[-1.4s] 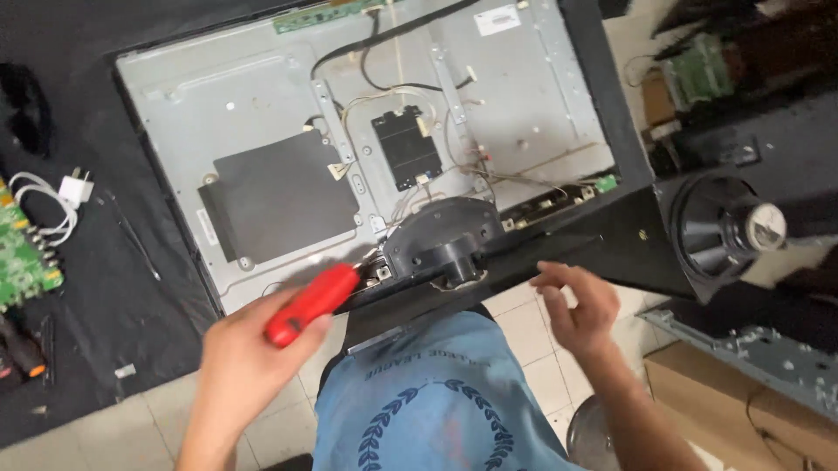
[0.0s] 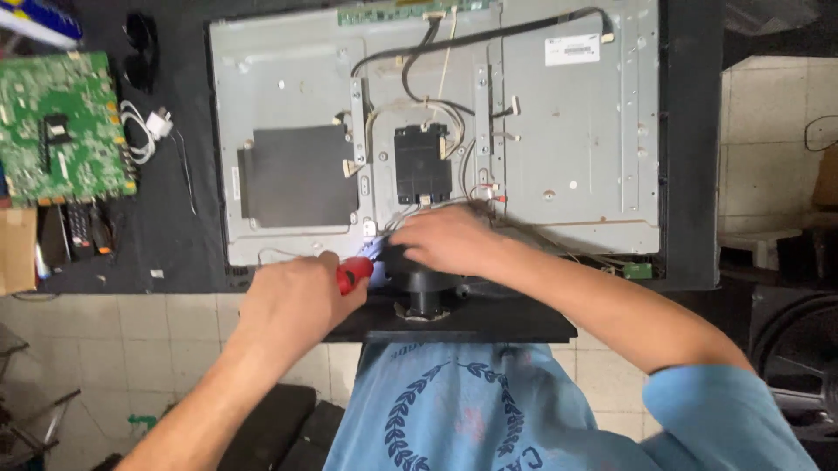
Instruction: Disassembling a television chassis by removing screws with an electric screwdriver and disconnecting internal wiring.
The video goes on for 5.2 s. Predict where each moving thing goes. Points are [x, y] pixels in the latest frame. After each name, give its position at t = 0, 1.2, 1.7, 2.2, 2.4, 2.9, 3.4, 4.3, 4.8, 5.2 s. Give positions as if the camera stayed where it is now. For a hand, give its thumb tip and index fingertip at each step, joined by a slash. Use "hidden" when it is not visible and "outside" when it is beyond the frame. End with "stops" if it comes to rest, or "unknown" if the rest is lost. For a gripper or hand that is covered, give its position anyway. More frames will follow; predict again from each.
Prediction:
red electric screwdriver: [352, 273] [349, 273] [347, 273] [338, 277] [337, 279] [323, 292] [393, 252] [415, 251] stops
left hand: [363, 285]/[324, 280] [357, 288]/[323, 282] [354, 285]/[319, 280] [348, 289]/[315, 288] [348, 289]/[315, 290] [338, 300]/[304, 315] [402, 267]/[368, 264] [419, 276]/[386, 263] stops
right hand: [404, 253]/[400, 244] [378, 263]/[379, 256] [382, 262]/[383, 255] [382, 256]/[380, 254] [383, 251]/[380, 253] [374, 238]/[371, 244] [431, 193]/[431, 195] [423, 242]/[423, 238] stops

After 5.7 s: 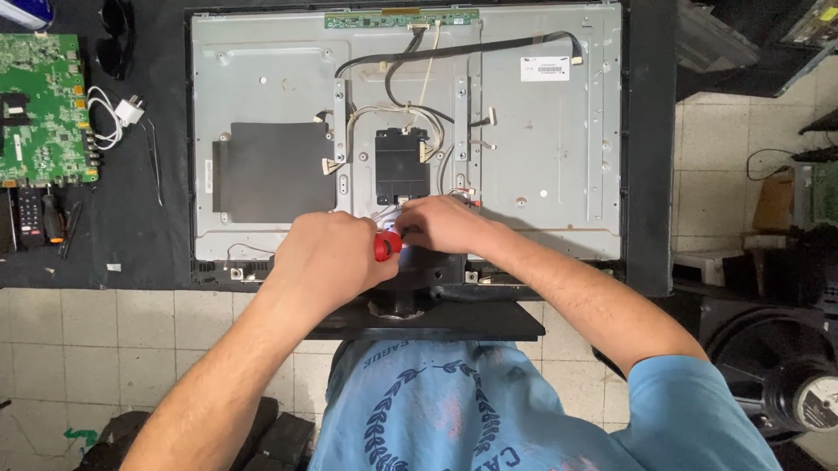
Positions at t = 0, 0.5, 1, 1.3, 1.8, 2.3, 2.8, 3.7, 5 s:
red electric screwdriver: [386, 245] [421, 269] [439, 268] [439, 268] [463, 281] [364, 273] [362, 274] [355, 289] [355, 287]
left hand: [387, 268]/[357, 251] [421, 289]/[392, 280] [443, 291]/[413, 277] [443, 290]/[414, 276] [467, 283]/[437, 282] [466, 279]/[435, 284] [467, 278]/[436, 283] [368, 307]/[333, 305] [358, 310]/[330, 302]
right hand: [402, 242]/[401, 240] [410, 216]/[407, 214] [468, 218]/[466, 225] [459, 242]/[455, 236] [452, 263]/[444, 250] [453, 260]/[445, 250] [454, 260]/[445, 249] [451, 259]/[451, 257] [475, 220]/[468, 214]

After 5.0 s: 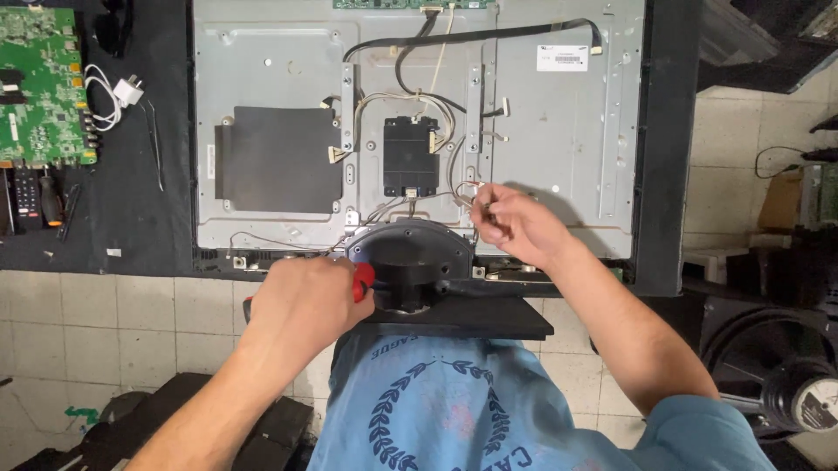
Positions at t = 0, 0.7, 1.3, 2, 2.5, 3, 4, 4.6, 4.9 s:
red electric screwdriver: [361, 279] [364, 279] [361, 279] [346, 304] [346, 289] [404, 313] [447, 283] [356, 279] [456, 284]
left hand: [364, 302]/[336, 293] [367, 306]/[338, 292] [366, 304]/[336, 291] [345, 305]/[310, 322] [347, 297]/[309, 315] [402, 319]/[370, 321] [453, 302]/[422, 291] [461, 296]/[432, 299] [455, 294]/[431, 305]
right hand: [485, 214]/[478, 207] [503, 178]/[500, 187] [498, 180]/[496, 189] [443, 209]/[436, 232] [463, 205]/[455, 226] [436, 219]/[417, 258] [498, 204]/[477, 222] [497, 210]/[478, 216] [481, 215]/[469, 222]

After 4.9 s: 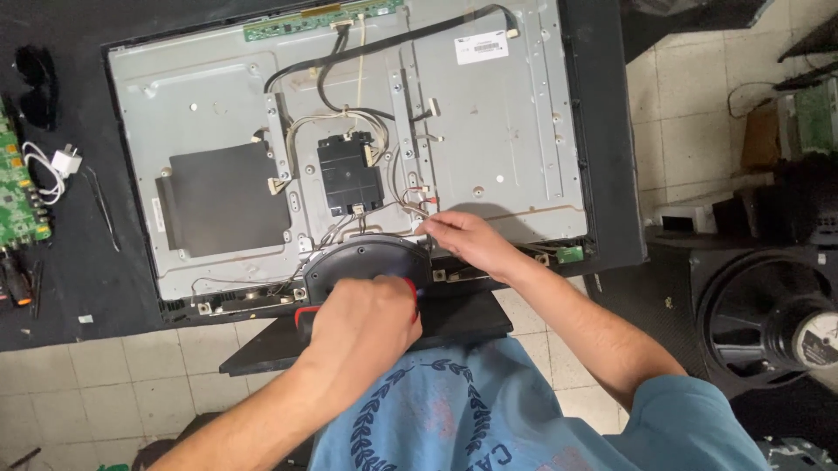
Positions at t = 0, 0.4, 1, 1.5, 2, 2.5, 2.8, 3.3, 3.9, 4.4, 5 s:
red electric screwdriver: [410, 296] [412, 295] [412, 293] [402, 297] [386, 313] [401, 297] [389, 309] [401, 300] [390, 306] [324, 293] [100, 264]
black TV pedestal stand: [439, 311] [439, 311] [439, 311] [439, 311] [439, 311] [439, 311] [439, 311] [439, 311] [439, 311] [439, 311] [353, 312]
left hand: [411, 306]/[387, 321] [410, 311]/[389, 329] [409, 308]/[389, 326] [405, 312]/[376, 315] [387, 327]/[357, 325] [394, 309]/[374, 318] [389, 321]/[360, 321] [401, 314]/[374, 313] [387, 319]/[360, 322] [324, 315]/[307, 288] [109, 262]/[101, 279]
right hand: [429, 221]/[421, 229] [420, 229]/[414, 231] [417, 235]/[412, 239] [411, 251]/[407, 249] [408, 252]/[405, 268] [413, 248]/[411, 267] [415, 252]/[413, 266] [409, 250]/[409, 260] [410, 249]/[410, 262] [419, 322]/[432, 309] [430, 349]/[451, 336]

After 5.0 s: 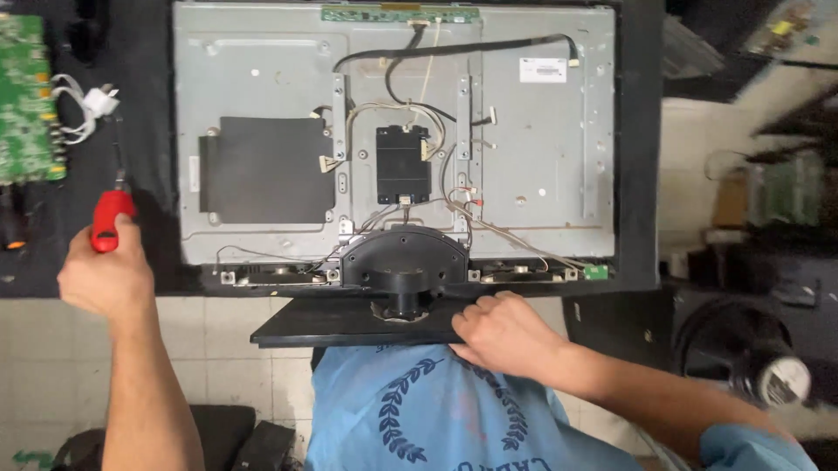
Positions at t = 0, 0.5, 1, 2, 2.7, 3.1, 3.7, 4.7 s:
red electric screwdriver: [111, 218] [115, 220] [120, 230] [136, 230] [110, 225] [90, 256] [267, 268] [305, 284]
black TV pedestal stand: [405, 297] [340, 311] outside outside hidden hidden hidden hidden
left hand: [121, 218]/[107, 235] [128, 224]/[99, 225] [142, 234]/[94, 228] [167, 236]/[104, 221] [128, 249]/[97, 219] [74, 272]/[104, 257] [272, 282]/[265, 267] [309, 302]/[297, 308]
right hand: [455, 347]/[479, 336] [463, 390]/[505, 385] outside outside [438, 248]/[422, 256] [496, 221]/[481, 242] [459, 213]/[455, 218] [411, 268]/[419, 223]

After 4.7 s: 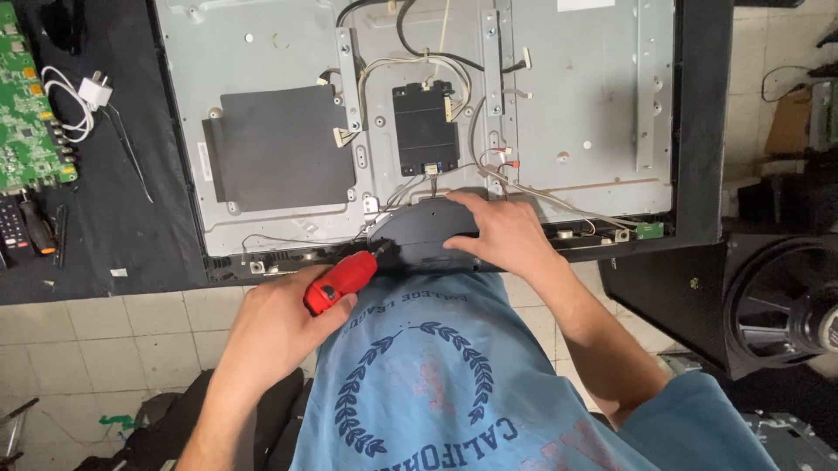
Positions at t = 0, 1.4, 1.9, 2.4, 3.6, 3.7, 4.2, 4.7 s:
red electric screwdriver: [342, 280] [395, 265] [396, 266] [390, 266] [460, 252] [458, 252] [464, 253] [403, 249]
left hand: [348, 299]/[336, 304] [372, 280]/[369, 287] [373, 278]/[369, 287] [370, 282]/[361, 284] [454, 286]/[433, 256] [453, 284]/[433, 256] [453, 283]/[435, 257] [475, 271]/[471, 280]
right hand: [447, 245]/[451, 195] [397, 246]/[396, 241] [398, 245]/[400, 244] [398, 245]/[402, 248] [484, 283]/[475, 274] [515, 273]/[507, 265] [556, 235]/[554, 235] [519, 226]/[518, 229]

